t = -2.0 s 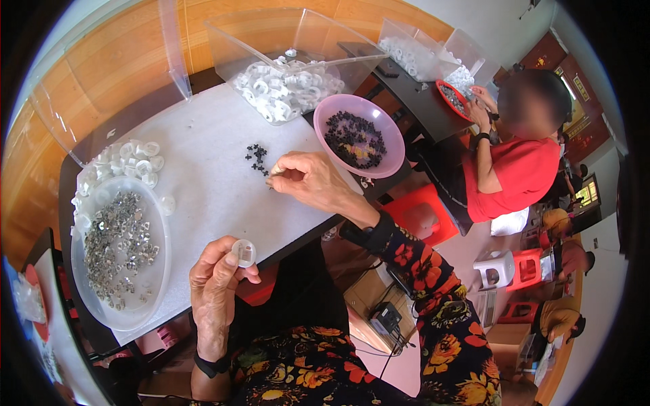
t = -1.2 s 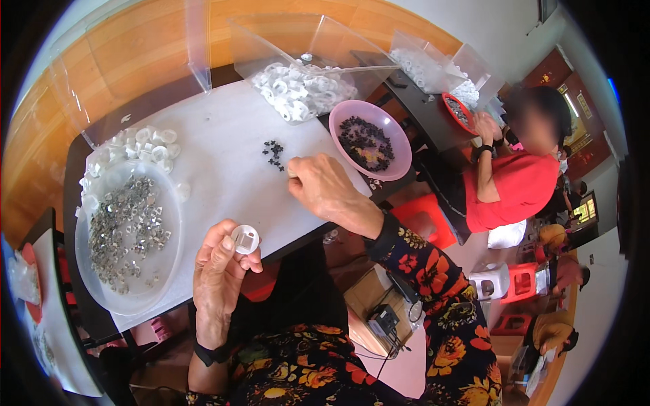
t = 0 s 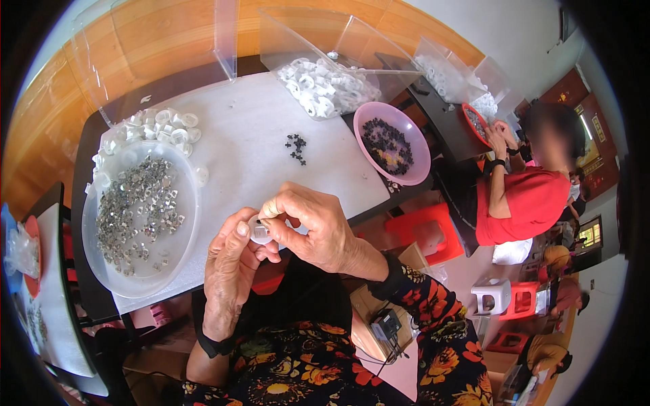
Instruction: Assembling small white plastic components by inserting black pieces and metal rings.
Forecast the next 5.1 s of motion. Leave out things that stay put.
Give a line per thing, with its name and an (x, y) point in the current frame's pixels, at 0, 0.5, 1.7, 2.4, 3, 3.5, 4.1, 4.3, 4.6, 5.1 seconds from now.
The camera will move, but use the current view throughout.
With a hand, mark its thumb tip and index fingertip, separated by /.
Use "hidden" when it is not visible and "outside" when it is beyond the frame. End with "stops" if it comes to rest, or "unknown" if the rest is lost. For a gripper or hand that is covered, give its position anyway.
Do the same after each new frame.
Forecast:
white plastic cap: (260, 230) (265, 229) (278, 240) (276, 238) (269, 238) (261, 229) (335, 81) (347, 53) hidden hidden
small black plastic piece: (258, 221) hidden (278, 236) (278, 234) (271, 229) (265, 225) hidden hidden hidden hidden
left hand: (239, 226)/(257, 210) (253, 228)/(268, 211) (263, 233)/(281, 224) (263, 237)/(280, 224) (274, 245)/(279, 225) (245, 228)/(266, 211) (245, 223)/(266, 207) (256, 224)/(276, 211) (275, 234)/(289, 224) (284, 241)/(298, 231)
right hand: (271, 218)/(272, 215) (276, 225)/(283, 221) (280, 251)/(272, 225) (286, 231)/(287, 225) (277, 231)/(288, 226) (274, 216)/(276, 222) (350, 89)/(348, 94) (346, 41)/(348, 50) (188, 113)/(183, 100) (185, 142)/(186, 139)

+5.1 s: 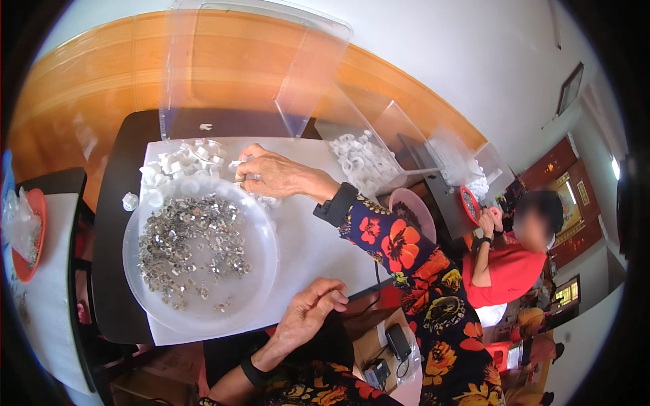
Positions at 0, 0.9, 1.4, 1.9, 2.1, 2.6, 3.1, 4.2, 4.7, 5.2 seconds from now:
white plastic cap: hidden (281, 238) (315, 263) (323, 279) (317, 280) (332, 303) (337, 318) (326, 308) (311, 300) (315, 300)
bunch of white plastic caps: (244, 171) (272, 197) stops
handful of metal rings: hidden hidden hidden hidden hidden hidden (216, 258) (315, 231) (321, 243) (321, 243)
left hand: (333, 296)/(344, 289) (324, 286)/(333, 282) (301, 279)/(310, 269) (311, 275)/(317, 268) (306, 279)/(313, 269) (328, 301)/(331, 294) (333, 320)/(339, 307) (317, 304)/(324, 297) (300, 295)/(307, 287) (303, 297)/(311, 287)
right hand: (247, 188)/(245, 184) (296, 237)/(296, 227) (319, 259)/(319, 259) (330, 273)/(328, 272) (335, 264)/(328, 265) (300, 244)/(299, 237) (236, 273)/(215, 256) (317, 235)/(312, 228) (340, 244)/(335, 241) (320, 252)/(323, 245)

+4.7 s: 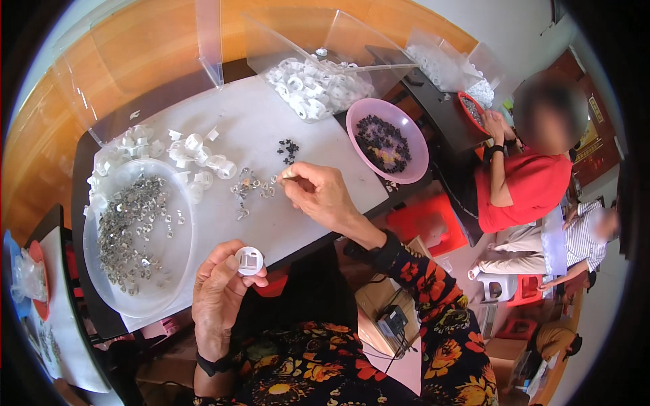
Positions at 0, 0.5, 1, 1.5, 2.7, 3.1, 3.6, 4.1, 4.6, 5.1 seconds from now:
white plastic cap: (249, 261) (255, 260) (251, 255) (250, 248) (251, 245) (249, 247) (250, 247) (233, 249) (241, 247) (250, 254)
small metal ring: hidden hidden (274, 214) (274, 217) (257, 251) (255, 250) (254, 253) hidden hidden hidden
left hand: (230, 258)/(245, 245) (237, 259)/(249, 245) (233, 256)/(245, 240) (228, 247)/(244, 233) (233, 249)/(243, 234) (233, 250)/(243, 236) (234, 251)/(243, 234) (223, 251)/(235, 235) (242, 259)/(237, 242) (226, 248)/(250, 236)
right hand: (284, 185)/(279, 183) (263, 199)/(264, 191) (279, 220)/(282, 213) (281, 220)/(281, 213) (267, 254)/(270, 245) (264, 251)/(268, 244) (263, 255)/(262, 245) (248, 261)/(248, 252) (248, 250)/(251, 244) (261, 253)/(254, 247)

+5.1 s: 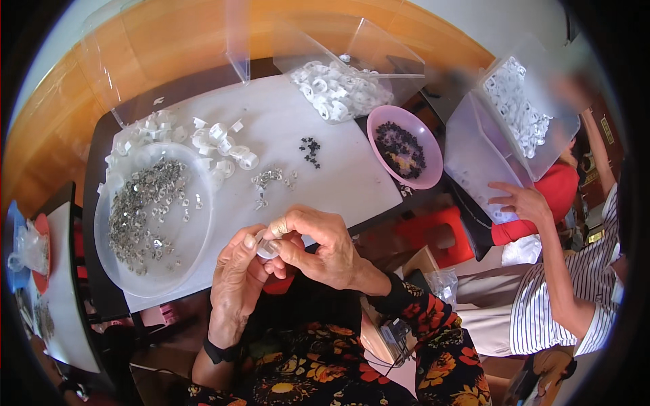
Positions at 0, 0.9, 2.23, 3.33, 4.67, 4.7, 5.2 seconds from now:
small black plastic piece: hidden hidden hidden (316, 188) hidden hidden (286, 217)
left hand: (244, 236)/(269, 227) (253, 237)/(275, 228) (249, 245)/(267, 236) (253, 246)/(269, 230) (256, 241)/(270, 226) (255, 241)/(269, 225) (245, 240)/(267, 227)
right hand: (279, 244)/(273, 237) (287, 243)/(278, 234) (313, 199)/(313, 197) (331, 187)/(328, 183) (324, 189)/(329, 184) (325, 189)/(329, 185) (299, 219)/(297, 214)

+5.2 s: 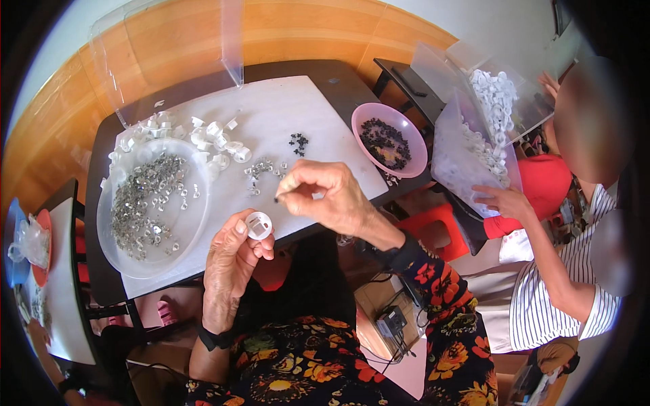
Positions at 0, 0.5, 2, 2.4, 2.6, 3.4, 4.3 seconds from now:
white plastic cap: (258, 225) (262, 232) (268, 235) (266, 233) (267, 227) (344, 70) (344, 70)
small black plastic piece: (276, 200) (258, 221) hidden (269, 230) (268, 221) hidden hidden
left hand: (238, 222)/(260, 212) (240, 220)/(260, 211) (253, 226)/(275, 220) (250, 227)/(269, 217) (246, 217)/(261, 204) (256, 223)/(269, 211) (256, 227)/(269, 217)
right hand: (288, 201)/(286, 197) (267, 221)/(267, 217) (283, 240)/(269, 226) (278, 242)/(268, 211) (269, 242)/(259, 210) (314, 80)/(313, 69) (327, 126)/(327, 121)

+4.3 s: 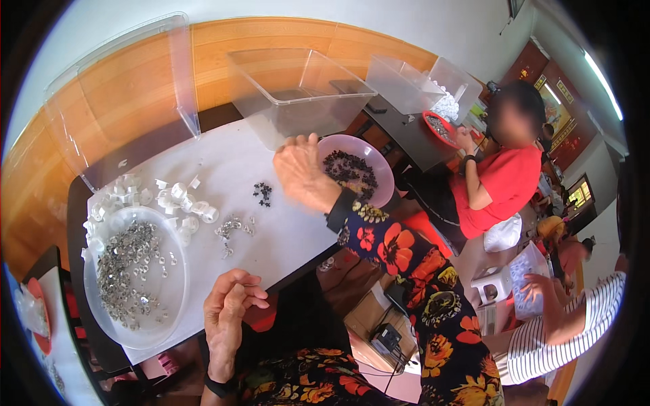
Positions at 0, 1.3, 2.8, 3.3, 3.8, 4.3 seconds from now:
white plastic cap: (195, 183) (201, 182) (247, 274) (250, 279) (255, 282) (255, 282)
right hand: (289, 167)/(289, 160) (213, 182)/(206, 176) (256, 254)/(248, 249) (275, 206)/(273, 203) (262, 227)/(258, 223) (262, 225)/(261, 221)

